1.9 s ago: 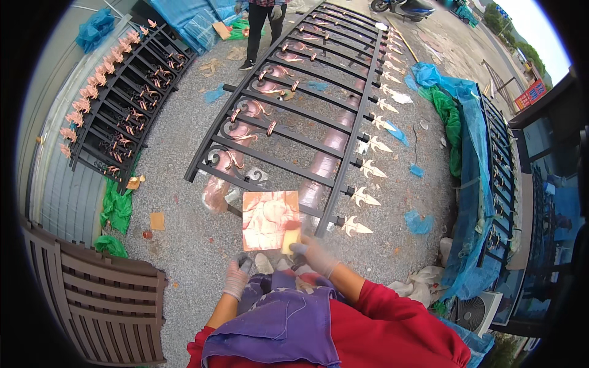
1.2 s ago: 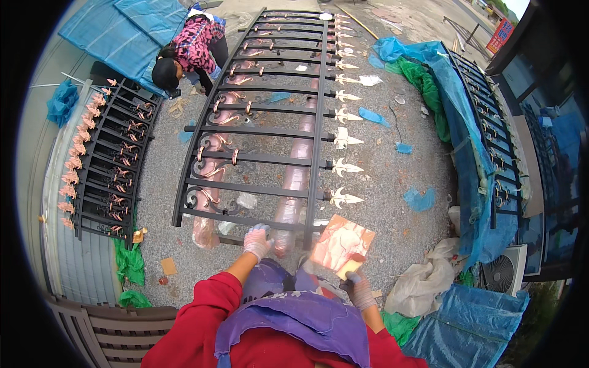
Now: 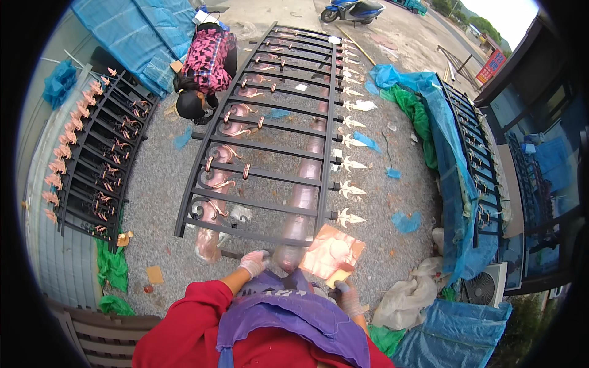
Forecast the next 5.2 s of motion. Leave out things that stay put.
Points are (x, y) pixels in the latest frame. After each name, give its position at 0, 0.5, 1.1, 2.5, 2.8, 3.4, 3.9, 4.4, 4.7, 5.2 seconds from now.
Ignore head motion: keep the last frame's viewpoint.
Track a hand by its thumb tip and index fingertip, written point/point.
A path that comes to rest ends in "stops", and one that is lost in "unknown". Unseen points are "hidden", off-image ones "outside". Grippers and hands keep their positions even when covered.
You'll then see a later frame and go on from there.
square cardboard sheet coated in copper paint: (332, 254) (320, 239) (303, 224) (296, 221) (299, 222) (309, 217) (311, 213) (309, 197) (337, 173) (318, 179)
small yellow sponge with copper-stained tip: (340, 276) (331, 263) (317, 250) (321, 241) (315, 240) (381, 249) (437, 277) (428, 226) (425, 190) (384, 126)
left hand: (269, 262)/(266, 254) (274, 253)/(277, 251) (280, 241)/(290, 242) (277, 241)/(285, 245) (280, 244)/(286, 249) (294, 236)/(299, 239) (301, 235)/(307, 232) (312, 214)/(314, 213) (339, 189)/(338, 192) (333, 192)/(331, 196)
right hand: (337, 283)/(335, 280) (330, 271)/(326, 264) (316, 260)/(315, 252) (315, 247)/(326, 234) (313, 244)/(321, 233) (377, 254)/(386, 246) (433, 280)/(441, 273) (429, 229)/(431, 221) (423, 194)/(424, 187) (382, 129)/(382, 126)

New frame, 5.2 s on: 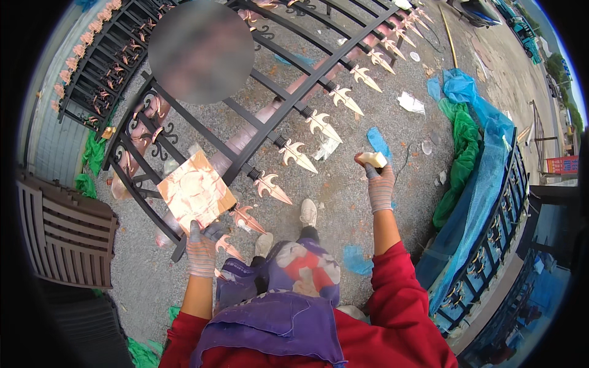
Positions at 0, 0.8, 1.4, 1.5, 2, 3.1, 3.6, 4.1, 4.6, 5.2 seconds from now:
square cardboard sheet coated in copper paint: (196, 193) (229, 183) (231, 181) (232, 179) (233, 177) (247, 167) (249, 167) (250, 167) (250, 166) (248, 174)
small yellow sponge with copper-stained tip: (373, 159) (349, 101) (356, 103) (367, 111) (368, 107) (377, 85) (390, 84) (377, 76) (363, 74) (365, 77)
left hand: (193, 222)/(205, 219) (230, 211)/(236, 208) (231, 208)/(238, 206) (231, 206)/(238, 205) (231, 204)/(238, 201) (242, 194)/(252, 192) (246, 192)/(254, 191) (247, 192)/(253, 190) (246, 191)/(247, 187) (243, 200)/(248, 197)
right hand: (364, 163)/(370, 157) (354, 99)/(349, 95) (362, 103)/(355, 98) (372, 111)/(364, 106) (369, 109)/(365, 104) (382, 87)/(379, 81) (391, 86)/(386, 80) (378, 82)/(379, 76) (368, 77)/(364, 69) (369, 82)/(372, 76)

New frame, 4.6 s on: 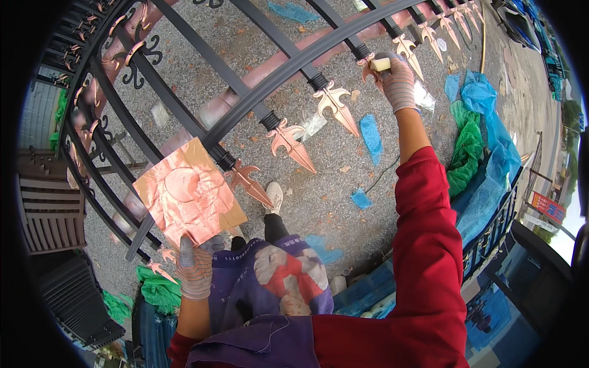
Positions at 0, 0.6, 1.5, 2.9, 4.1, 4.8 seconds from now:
square cardboard sheet coated in copper paint: (189, 193) (188, 198) (190, 202) (163, 217) (157, 234) (152, 246)
small yellow sponge with copper-stained tip: (380, 64) (382, 68) (395, 72) (365, 113) (326, 131) (302, 146)
left hand: (180, 237)/(186, 219) (180, 240)/(190, 225) (184, 247)/(192, 226) (162, 258)/(172, 240) (157, 271)/(168, 255) (155, 280)/(165, 266)
right hand: (386, 70)/(384, 58) (385, 78)/(391, 70) (393, 75)/(394, 65) (361, 118)/(364, 108) (323, 134)/(322, 125) (296, 154)/(302, 141)

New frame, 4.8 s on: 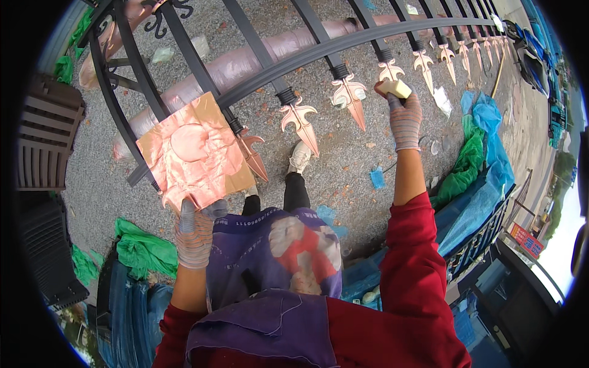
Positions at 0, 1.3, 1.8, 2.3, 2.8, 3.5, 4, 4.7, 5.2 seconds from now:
square cardboard sheet coated in copper paint: (196, 152) (178, 165) (165, 169) (146, 176) (153, 189) (129, 225) (112, 236) (76, 224) (58, 193)
small yellow sponge with copper-stained tip: (396, 88) (374, 96) (328, 121) (328, 133) (272, 139) (298, 185) (247, 167) (137, 231) (85, 235)
left hand: (185, 202)/(201, 187) (171, 213)/(188, 200) (160, 216)/(176, 200) (144, 220)/(159, 209) (154, 232)/(168, 218) (140, 260)/(150, 246) (121, 267)/(130, 256) (86, 252)/(94, 240) (66, 222)/(75, 211)
right hand: (389, 93)/(395, 85) (374, 99)/(374, 90) (327, 124)/(328, 115) (321, 137)/(325, 126) (275, 139)/(270, 130) (297, 188)/(296, 179) (249, 176)/(249, 165) (143, 246)/(144, 234) (90, 243)/(87, 230)

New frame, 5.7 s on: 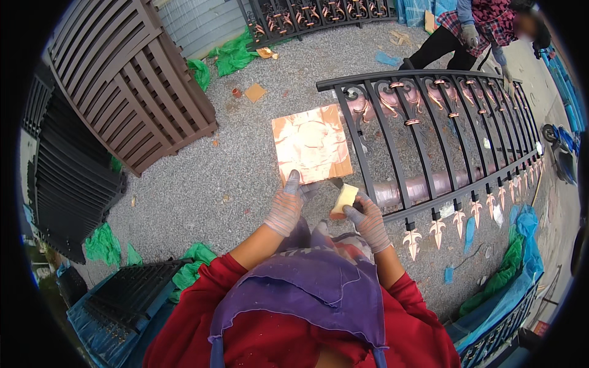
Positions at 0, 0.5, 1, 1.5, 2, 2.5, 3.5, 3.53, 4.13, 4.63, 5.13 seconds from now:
square cardboard sheet coated in copper paint: (311, 144) (340, 141) (389, 202) (409, 268) (423, 267) (400, 291) (398, 298) (406, 284) (403, 262) (381, 255) (364, 263)
small yellow sponge with copper-stained tip: (345, 200) (347, 176) (372, 232) (384, 284) (379, 289) (373, 294) (370, 303) (378, 293) (378, 275) (356, 269) (337, 276)
left hand: (294, 171)/(305, 174) (313, 149)/(315, 158) (352, 193)/(352, 201) (389, 198)/(377, 203) outside (316, 365)/(397, 362) (246, 256)/(340, 273) (239, 243)/(332, 261) (337, 53)/(339, 61) (304, 113)/(301, 120) (298, 119)/(297, 127)
right hand: (345, 208)/(346, 200) (345, 184)/(350, 178) (369, 239)/(373, 229) (380, 287)/(385, 282) (383, 293)/(386, 287) (371, 299)/(374, 295) (374, 297)/(378, 294) (375, 296)/(379, 293) (375, 278)/(379, 278) (355, 271)/(358, 273) (336, 281)/(338, 282)

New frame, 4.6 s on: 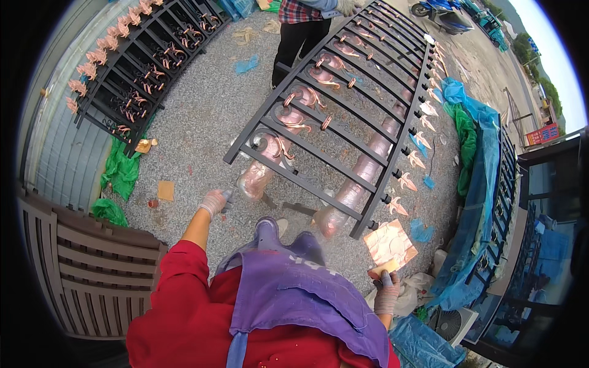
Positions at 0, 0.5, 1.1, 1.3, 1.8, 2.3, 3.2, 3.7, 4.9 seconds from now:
square cardboard sheet coated in copper paint: (390, 246) (384, 261) (349, 279) (343, 269) (323, 224) (315, 198) (294, 117) (322, 94) (284, 34)
small yellow sponge with copper-stained tip: (383, 269) (377, 284) (343, 297) (338, 289) (312, 249) (296, 221) (267, 128) (301, 98) (273, 41)
left hand: (230, 190)/(232, 197) (229, 198)/(233, 204) (210, 234)/(213, 238) (197, 238)/(200, 242) (174, 209)/(178, 214) (166, 145)/(170, 149) (177, 65)/(179, 71) (191, 61)/(190, 67) (209, 35)/(209, 40)
right hand: (385, 272)/(386, 269) (380, 288)/(380, 286) (344, 299)/(345, 296) (339, 293)/(340, 289) (311, 252)/(314, 248) (296, 226)/(302, 224) (263, 128)/(272, 133) (299, 98)/(304, 104) (272, 37)/(277, 44)

